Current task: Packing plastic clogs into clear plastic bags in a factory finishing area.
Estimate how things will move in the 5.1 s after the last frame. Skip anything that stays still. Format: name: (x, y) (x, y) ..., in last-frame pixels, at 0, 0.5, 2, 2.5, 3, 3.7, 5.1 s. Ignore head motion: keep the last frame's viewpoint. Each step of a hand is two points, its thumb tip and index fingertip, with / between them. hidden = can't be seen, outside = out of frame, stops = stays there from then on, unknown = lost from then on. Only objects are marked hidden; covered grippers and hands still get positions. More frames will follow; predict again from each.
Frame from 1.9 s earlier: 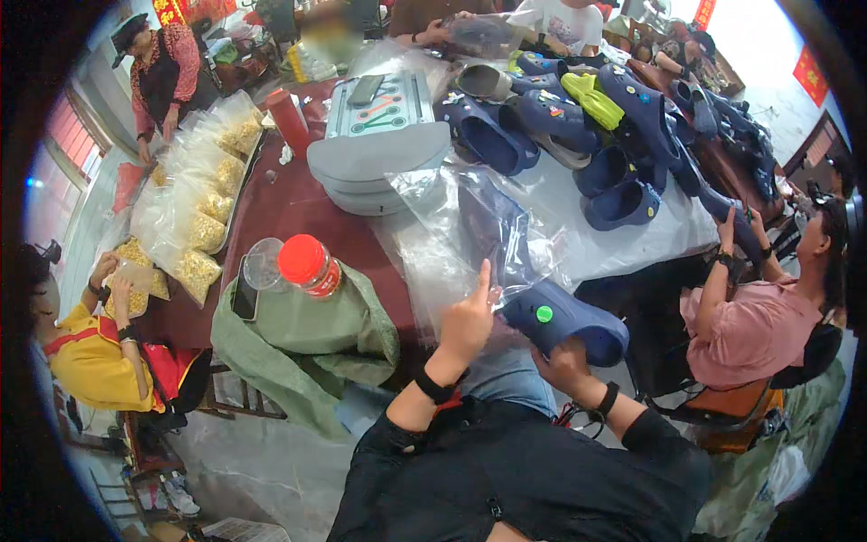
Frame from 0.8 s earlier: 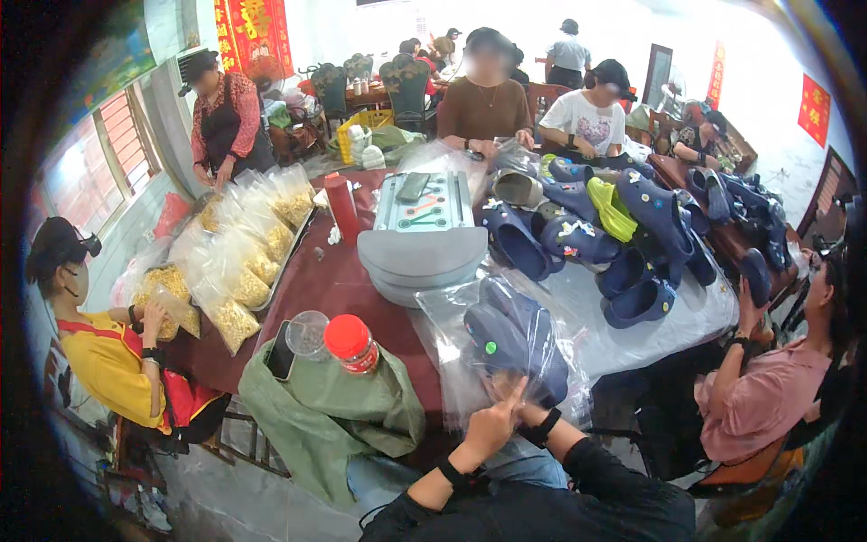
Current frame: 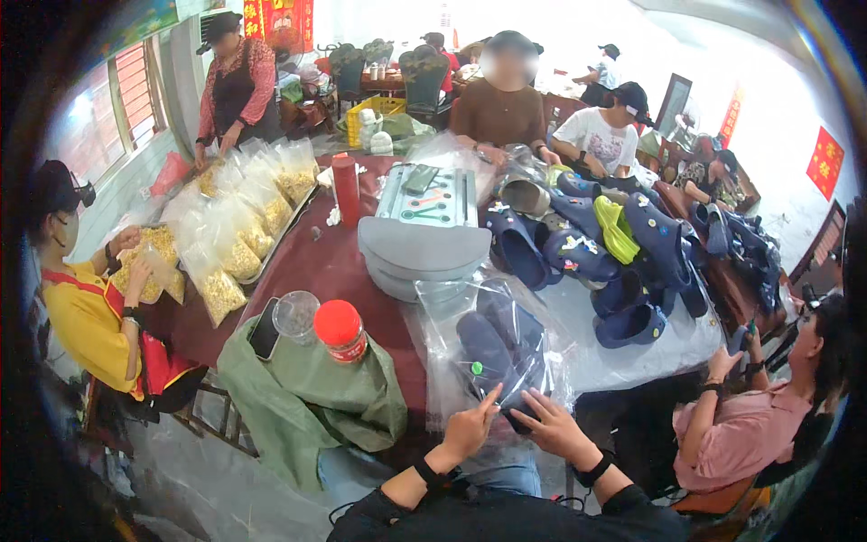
navy clog with green sticker: (490, 363) (474, 331) (515, 356) (337, 417) (341, 427) (320, 436) hidden
navy clog with charms: (518, 332) (509, 321) (537, 318) (365, 431) (362, 438) hidden hidden
clear plastic bag: (494, 346) (483, 335) (533, 331) (352, 414) (347, 427) (317, 434) hidden
left hand: (496, 409)/(499, 385) (491, 410)/(492, 383) (350, 426)/(346, 417) (271, 436)/(266, 418) (299, 433)/(295, 431) (252, 455)/(242, 453) (428, 426)/(436, 410)
right hand: (529, 434)/(514, 411) (498, 404)/(494, 374) (606, 354)/(590, 349) (398, 397)/(385, 389) (387, 414)/(377, 401) (354, 430)/(346, 420) (499, 395)/(506, 376)

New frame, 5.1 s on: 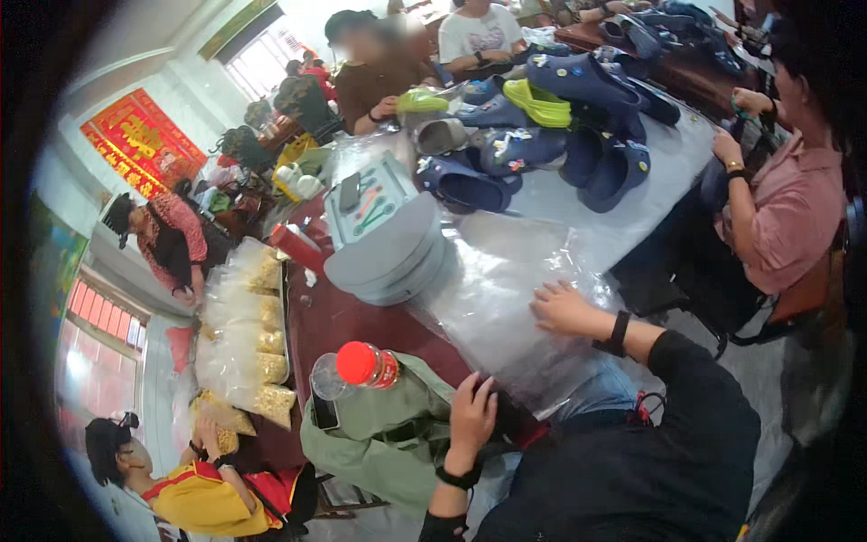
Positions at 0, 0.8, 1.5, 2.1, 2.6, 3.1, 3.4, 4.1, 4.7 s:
navy clog with charms: (522, 149) (519, 156) (515, 271) (537, 345) (549, 339) (558, 333) (569, 337) (588, 344) (575, 352)
clear plastic bag: (515, 305) (515, 305) (515, 305) (500, 287) (505, 286) (498, 291) (503, 287) stops
left hand: (491, 395)/(487, 377) (530, 358)/(533, 336) (554, 346)/(541, 319) (559, 342)/(537, 328) (554, 351)/(537, 334) (546, 346)/(529, 326) (536, 349)/(531, 336) (524, 323)/(527, 309) (547, 326)/(540, 301)
right hand: (541, 323)/(537, 302) (541, 160)/(561, 151) (552, 238)/(545, 238) (573, 297)/(571, 305) (578, 291)/(573, 302) (593, 286)/(588, 296) (604, 293)/(598, 302) (615, 313)/(614, 317) (592, 312)/(577, 324)

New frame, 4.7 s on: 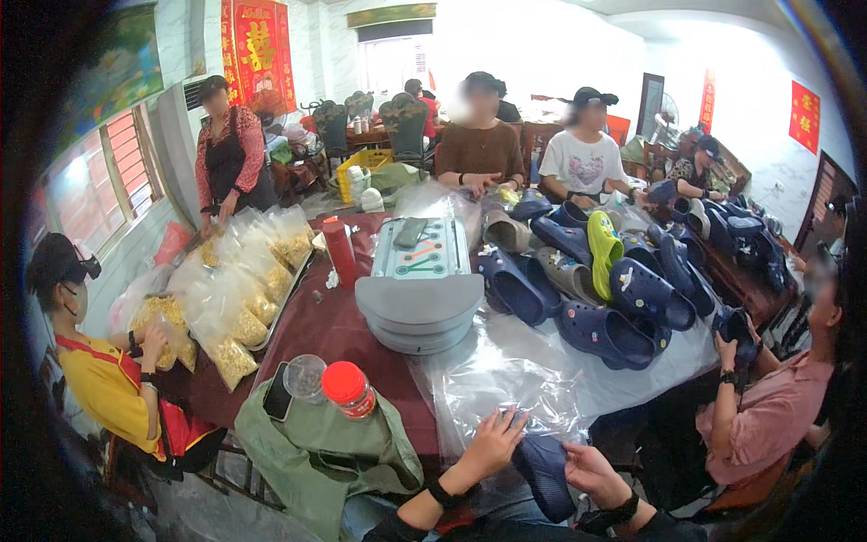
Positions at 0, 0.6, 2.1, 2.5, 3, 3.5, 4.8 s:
navy clog with charms: (539, 467) (527, 442) (511, 407) (513, 405) (512, 405) (509, 394) (520, 380)
left hand: (520, 436)/(526, 413) (523, 439)/(529, 415) (515, 448)/(524, 422) (516, 456)/(515, 425) (510, 471)/(517, 427) (515, 460)/(510, 421) (524, 446)/(538, 424)
right hand: (563, 442)/(546, 446) (553, 435)/(555, 437) (532, 415)/(524, 416) (539, 413)/(527, 417) (537, 414)/(521, 415) (534, 419)/(542, 371) (520, 448)/(541, 422)

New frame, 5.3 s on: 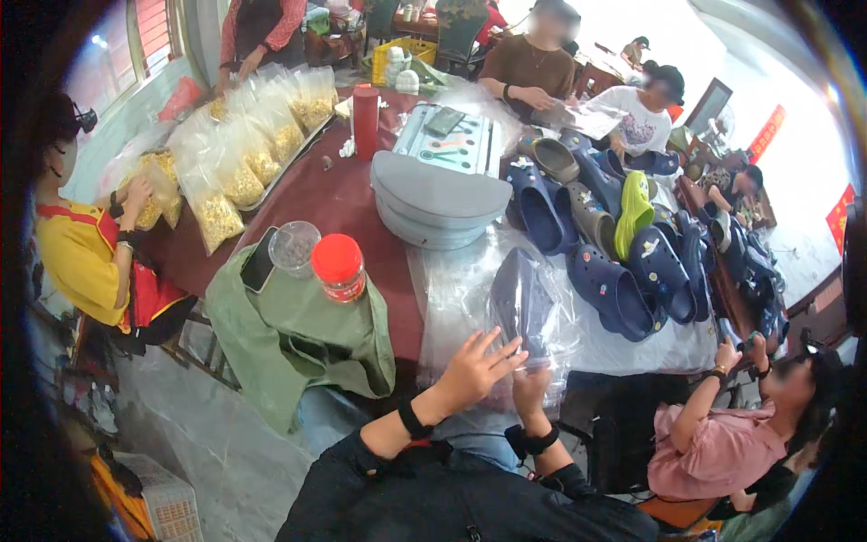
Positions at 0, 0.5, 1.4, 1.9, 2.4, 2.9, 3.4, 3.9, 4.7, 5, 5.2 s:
navy clog with charms: (523, 305) (523, 306) (520, 298) (519, 287) stops
left hand: (500, 369)/(523, 351) (486, 361)/(467, 336) (464, 353)/(469, 362) (466, 357)/(468, 367) (465, 358)/(456, 350) (454, 354)/(453, 325) (454, 355)/(456, 324) (457, 361)/(457, 332) stops
right hand: (515, 362)/(521, 354) (525, 356)/(534, 346) (514, 349)/(527, 335) (514, 343)/(537, 336) (529, 359)/(538, 353) (591, 297)/(595, 294) (562, 281)/(574, 267) (585, 253)/(601, 236) (581, 250)/(592, 231) (573, 258)/(591, 234) (574, 255)/(592, 229)

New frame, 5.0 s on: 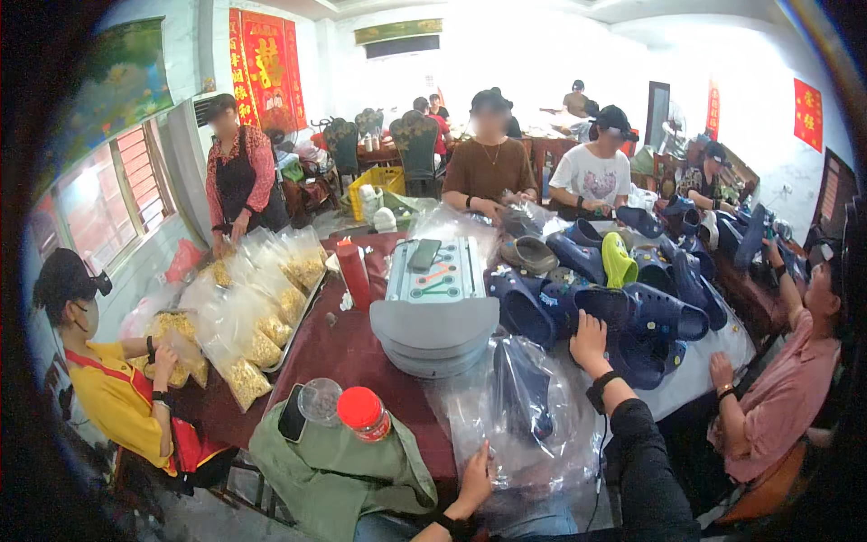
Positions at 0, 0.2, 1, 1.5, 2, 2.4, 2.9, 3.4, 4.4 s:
navy clog with round charms: (631, 358) (631, 358) (631, 358) (618, 361) (611, 368) (594, 370) (586, 364) (595, 377) (595, 377)
right hand: (575, 337)/(582, 309) (573, 335)/(581, 305) (571, 380)/(573, 363) (602, 364)/(609, 356) (597, 373)/(603, 365) (588, 378)/(595, 375) (589, 363)/(598, 365) (560, 342)/(569, 320) (649, 299)/(674, 287)

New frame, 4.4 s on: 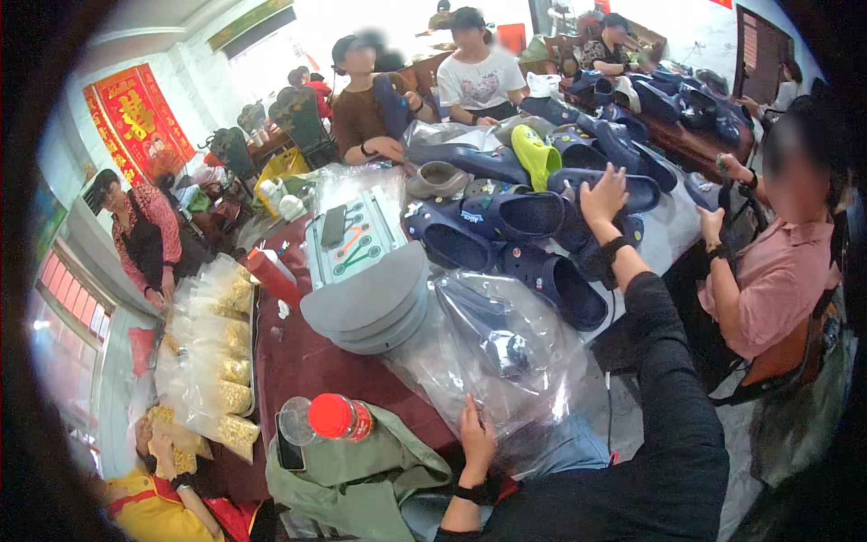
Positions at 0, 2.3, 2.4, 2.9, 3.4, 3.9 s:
clear plastic bag: (496, 352) (499, 338) (500, 334) (490, 339) (501, 345) (503, 353)
navy clog with white charm: (451, 238) (566, 434) (563, 433) (554, 416) (532, 389) (500, 402)
left hand: (488, 416)/(466, 395) (475, 408)/(480, 389) (467, 406)/(463, 385) (461, 404)/(465, 384) (489, 401)/(465, 381) (474, 409)/(460, 389)
right hand: (584, 183)/(609, 163) (625, 378)/(607, 367) (625, 374)/(608, 363) (626, 381)/(615, 364) (597, 391)/(592, 369) (545, 449)/(532, 406)

